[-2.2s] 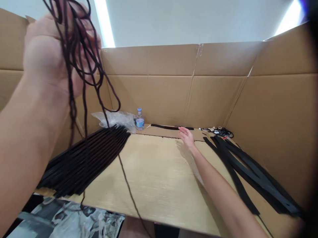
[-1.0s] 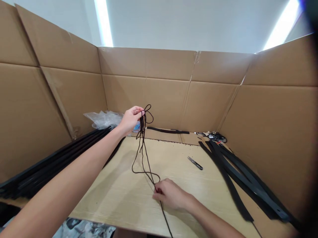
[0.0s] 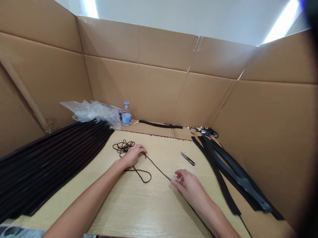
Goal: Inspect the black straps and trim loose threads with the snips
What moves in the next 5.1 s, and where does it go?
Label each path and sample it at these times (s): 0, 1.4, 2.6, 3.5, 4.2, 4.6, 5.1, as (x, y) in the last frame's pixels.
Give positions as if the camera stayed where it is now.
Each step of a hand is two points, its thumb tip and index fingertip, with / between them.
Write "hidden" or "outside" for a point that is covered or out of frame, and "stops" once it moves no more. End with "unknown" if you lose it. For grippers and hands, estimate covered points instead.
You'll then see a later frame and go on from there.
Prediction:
long dark cord: (130, 151) (131, 150) (136, 148) (130, 143) stops
black strap: (219, 173) (217, 170) (168, 129) (174, 132) stops
left hand: (143, 154)/(147, 154) (157, 150)/(157, 151) (152, 120)/(152, 120) (159, 132)/(158, 134) stops
right hand: (176, 179)/(176, 175) (210, 157)/(216, 157) (168, 133)/(163, 135) (163, 138)/(164, 139) (165, 137)/(165, 141) (163, 138)/(162, 139) (163, 134)/(166, 140)

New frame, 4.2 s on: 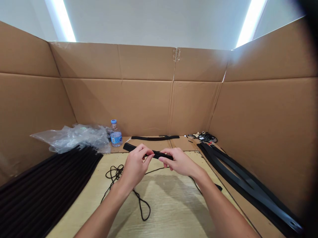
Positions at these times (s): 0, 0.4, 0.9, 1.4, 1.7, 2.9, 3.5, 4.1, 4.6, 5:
long dark cord: (118, 175) (118, 175) (119, 175) (125, 179) (128, 184) (132, 190) (133, 190) (132, 185) (122, 179) (133, 193)
black strap: (168, 157) (168, 158) (168, 158) (167, 159) (166, 152) (166, 165) (167, 166) (165, 166) (163, 156) (158, 160)
left hand: (153, 154)/(153, 156) (153, 154)/(153, 157) (154, 155)/(155, 158) (138, 150)/(139, 154) (150, 156)/(150, 160) (150, 158)/(153, 164) (149, 157)/(152, 162) (147, 156)/(148, 159) (129, 147)/(128, 150) (155, 157)/(158, 157)
right hand: (160, 158)/(162, 163) (159, 161)/(159, 160) (158, 155)/(163, 161) (162, 159)/(164, 158) (163, 153)/(163, 152) (155, 163)/(159, 164) (152, 169)/(157, 167) (152, 169)/(151, 165) (163, 159)/(161, 156) (163, 163)/(160, 162)

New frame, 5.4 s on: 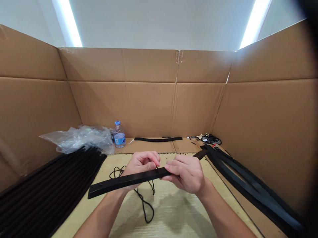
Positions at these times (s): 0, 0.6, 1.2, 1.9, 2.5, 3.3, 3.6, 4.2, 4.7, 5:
long dark cord: (140, 194) (123, 176) (138, 190) (138, 189) (137, 185) (125, 182) (124, 183) (117, 179) stops
black strap: (160, 173) (171, 153) (170, 164) (168, 169) (164, 168) (167, 156) (166, 154) (161, 157) (165, 168) (166, 171)
left hand: (157, 163)/(157, 167) (159, 153)/(160, 154) (150, 164)/(155, 168) (151, 161)/(155, 164) (150, 159)/(151, 162) (117, 140)/(116, 138) (139, 158)/(139, 151) (160, 157)/(160, 151) (159, 156)/(153, 159) (157, 153)/(149, 158)
right hand: (164, 178)/(167, 171) (165, 154)/(169, 152) (162, 163)/(163, 163) (158, 171)/(160, 168) (158, 170)/(154, 166) (171, 160)/(165, 156) (171, 158)/(166, 154) (162, 158)/(159, 153) (163, 152)/(158, 161) (161, 155)/(158, 161)

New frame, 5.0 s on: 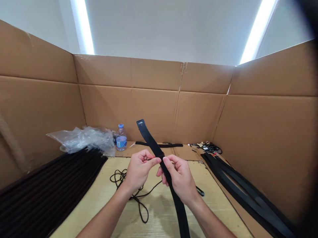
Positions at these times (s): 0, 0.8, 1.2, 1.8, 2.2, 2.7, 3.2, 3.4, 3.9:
long dark cord: (121, 178) (123, 181) (124, 180) (125, 179) (123, 180) (121, 180) (120, 178) (123, 181) (124, 184)
black strap: (168, 175) (171, 169) (173, 171) (171, 173) (170, 172) (167, 175) (164, 180) (169, 187) (164, 198)
left hand: (161, 157)/(152, 162) (159, 161)/(154, 155) (158, 164)/(154, 160) (161, 160)/(159, 162) (159, 154)/(152, 163) (156, 154)/(150, 161) (160, 165)/(150, 167) (163, 173)/(154, 176) (156, 178)/(151, 183)
right hand: (165, 159)/(161, 165) (161, 165)/(164, 153) (161, 171)/(166, 156) (169, 160)/(166, 168) (168, 158)/(161, 168) (159, 166)/(157, 167) (162, 169)/(164, 173) (168, 170)/(165, 184) (161, 191)/(163, 184)

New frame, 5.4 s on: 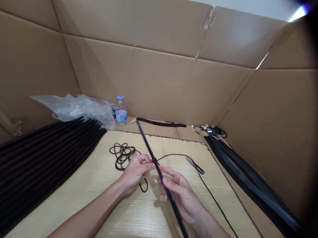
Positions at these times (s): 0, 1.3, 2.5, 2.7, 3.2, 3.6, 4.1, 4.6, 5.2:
black strap: (161, 177) (163, 181) (164, 182) (167, 181) (165, 183) (165, 181) (170, 184) stops
left hand: (157, 164)/(151, 166) (158, 165)/(152, 168) (160, 167)/(155, 168) (159, 163)/(147, 169) (161, 169)/(151, 174) (164, 172)/(163, 169) (169, 181)/(162, 181) (164, 178)/(165, 181) (160, 171)/(158, 177)
right hand: (163, 180)/(160, 171) (161, 184)/(160, 174) (162, 187)/(163, 179) (169, 174)/(168, 174) (162, 192)/(168, 185) (162, 187)/(161, 176) (172, 166)/(164, 184) (171, 169)/(164, 188) (169, 175)/(170, 184)

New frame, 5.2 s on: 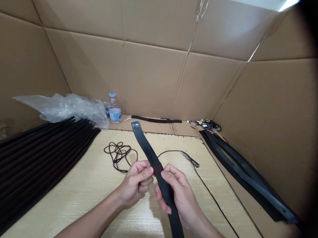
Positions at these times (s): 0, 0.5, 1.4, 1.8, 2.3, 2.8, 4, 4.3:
left hand: (153, 168)/(151, 174) (156, 171)/(152, 177) (154, 165)/(145, 175) (155, 168)/(155, 174) (151, 164)/(147, 175) (152, 168)/(146, 178) (154, 164)/(146, 172) (152, 162)/(149, 169)
right hand: (162, 171)/(164, 180) (164, 175)/(167, 181) (167, 167)/(164, 172) (156, 192)/(160, 182) (161, 169)/(161, 181) (162, 170)/(161, 184) (159, 178)/(165, 176) (159, 178)/(158, 169)

